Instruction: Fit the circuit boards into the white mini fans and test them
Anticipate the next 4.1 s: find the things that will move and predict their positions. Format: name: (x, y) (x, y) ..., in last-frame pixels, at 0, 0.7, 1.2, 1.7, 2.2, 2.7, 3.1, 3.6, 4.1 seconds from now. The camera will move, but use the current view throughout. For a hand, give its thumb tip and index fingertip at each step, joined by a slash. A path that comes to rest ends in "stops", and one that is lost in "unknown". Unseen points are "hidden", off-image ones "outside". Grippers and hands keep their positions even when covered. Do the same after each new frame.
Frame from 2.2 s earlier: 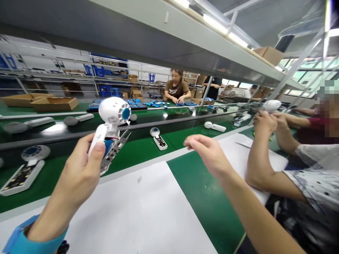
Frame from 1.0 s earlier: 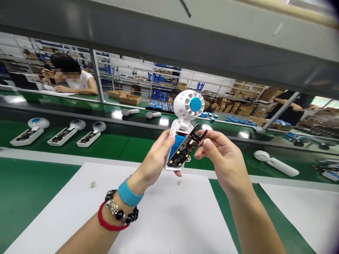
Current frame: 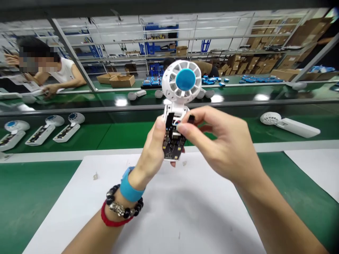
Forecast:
white mini fan with circuit board: (177, 113) (209, 123) (206, 119) (194, 115) (190, 116) (188, 120) (192, 123) (188, 126) (164, 129)
left hand: (163, 117)/(180, 121) (184, 176)/(189, 124) (186, 170)/(185, 119) (182, 163)/(178, 121) (180, 136)/(181, 116) (204, 150)/(195, 141) (210, 153)/(198, 144) (207, 153)/(197, 142) (173, 121)/(170, 129)
right hand: (179, 125)/(181, 131) (184, 168)/(165, 155) (181, 167)/(169, 151) (185, 163)/(175, 151) (183, 132)/(182, 124) (191, 113)/(189, 113) (189, 114)/(188, 118) (191, 112)/(185, 123) (170, 135)/(163, 119)

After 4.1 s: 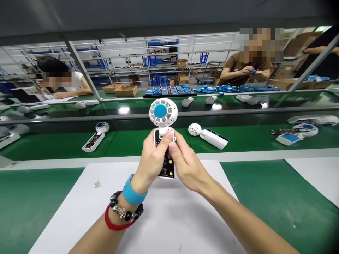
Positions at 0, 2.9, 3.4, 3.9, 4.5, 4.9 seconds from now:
white mini fan with circuit board: (165, 136) (149, 137) stops
white mini fan with circuit board: (208, 136) (208, 136) (128, 140) (121, 136) (170, 140) (175, 147)
right hand: (170, 143)/(164, 128) (201, 140)/(196, 135) unknown

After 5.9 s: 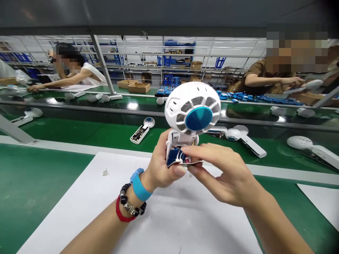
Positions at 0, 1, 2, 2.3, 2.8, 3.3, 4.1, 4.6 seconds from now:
white mini fan with circuit board: (187, 128) (199, 125) (213, 136) (214, 136) (205, 140) (208, 140) (217, 142) (210, 142)
left hand: (183, 164)/(181, 131) (189, 155)/(189, 131) (215, 167)/(207, 155) (215, 167)/(206, 157) (216, 167)/(205, 143) (216, 168)/(205, 147) (218, 168)/(204, 145) (207, 162)/(201, 159)
right hand: (191, 165)/(182, 155) (193, 148)/(191, 138) (202, 129)/(200, 131) (202, 130)/(200, 132) (201, 129)/(188, 135) (199, 131)/(191, 139) (199, 135)/(194, 140) (197, 134)/(194, 138)

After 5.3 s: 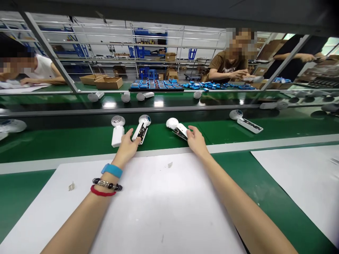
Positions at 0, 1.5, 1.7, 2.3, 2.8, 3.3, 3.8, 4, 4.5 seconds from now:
white mini fan with circuit board: (179, 129) (165, 121) (157, 122) (160, 126) (154, 121) (166, 122) (171, 122) (178, 124) (171, 119)
right hand: (187, 131)/(187, 127) (176, 120)/(169, 125) (170, 123)/(163, 123) (167, 125)/(172, 129) (164, 132)/(166, 136) (163, 162)/(139, 141) (162, 157)/(146, 148) (165, 156)/(146, 153) (160, 161)/(153, 148)

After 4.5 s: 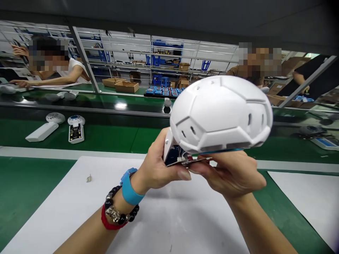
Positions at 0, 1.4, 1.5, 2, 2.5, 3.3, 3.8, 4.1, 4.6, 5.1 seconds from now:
white mini fan with circuit board: (204, 128) (193, 131) (194, 132) (201, 136) (205, 139) (177, 147) (171, 142) (163, 142) (131, 133) (155, 125)
white mini fan with circuit board: (274, 125) (274, 125) (274, 125) (274, 125) (274, 125) (274, 125) (274, 125) (274, 125) (274, 125) (166, 116)
left hand: (190, 169)/(187, 135) (186, 142)/(187, 137) (189, 141)/(188, 138) (204, 162)/(193, 154) (206, 164)/(195, 157) (181, 136)/(177, 133) (171, 128)/(164, 130) (169, 131)/(165, 133) (131, 114)/(131, 108) (127, 109)/(129, 107)
right hand: (192, 165)/(184, 152) (184, 139)/(183, 135) (186, 137)/(186, 134) (187, 130)/(186, 130) (186, 131)/(187, 134) (177, 143)/(169, 131) (157, 162)/(158, 140) (157, 162)/(159, 144) (147, 139)/(148, 138) (169, 114)/(170, 113)

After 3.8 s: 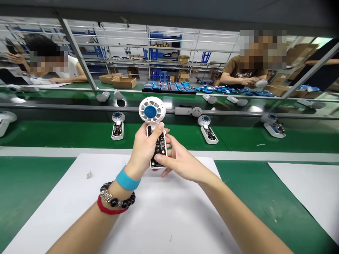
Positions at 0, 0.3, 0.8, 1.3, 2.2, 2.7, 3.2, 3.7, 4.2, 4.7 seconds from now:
white mini fan with circuit board: (155, 133) (149, 134) (126, 128) (150, 119) stops
white mini fan with circuit board: (189, 111) (189, 111) (189, 111) (163, 110) (179, 137) (171, 112) (172, 118) (169, 114) (177, 111) (191, 118)
left hand: (167, 121)/(161, 125) (166, 125)/(162, 128) (126, 108)/(126, 103) (122, 104)/(124, 101) (158, 123)/(185, 149) (168, 122)/(179, 120) (170, 121)/(179, 121) (166, 128)/(171, 116) (164, 152)/(172, 119) (178, 169)/(177, 125)
right hand: (154, 156)/(156, 135) (154, 156)/(157, 139) (145, 134)/(146, 134) (167, 109)/(168, 107) (188, 122)/(197, 104) (185, 122)/(188, 128) (181, 122)/(187, 124) (173, 132)/(176, 132) (173, 159)/(160, 138) (175, 159)/(165, 153)

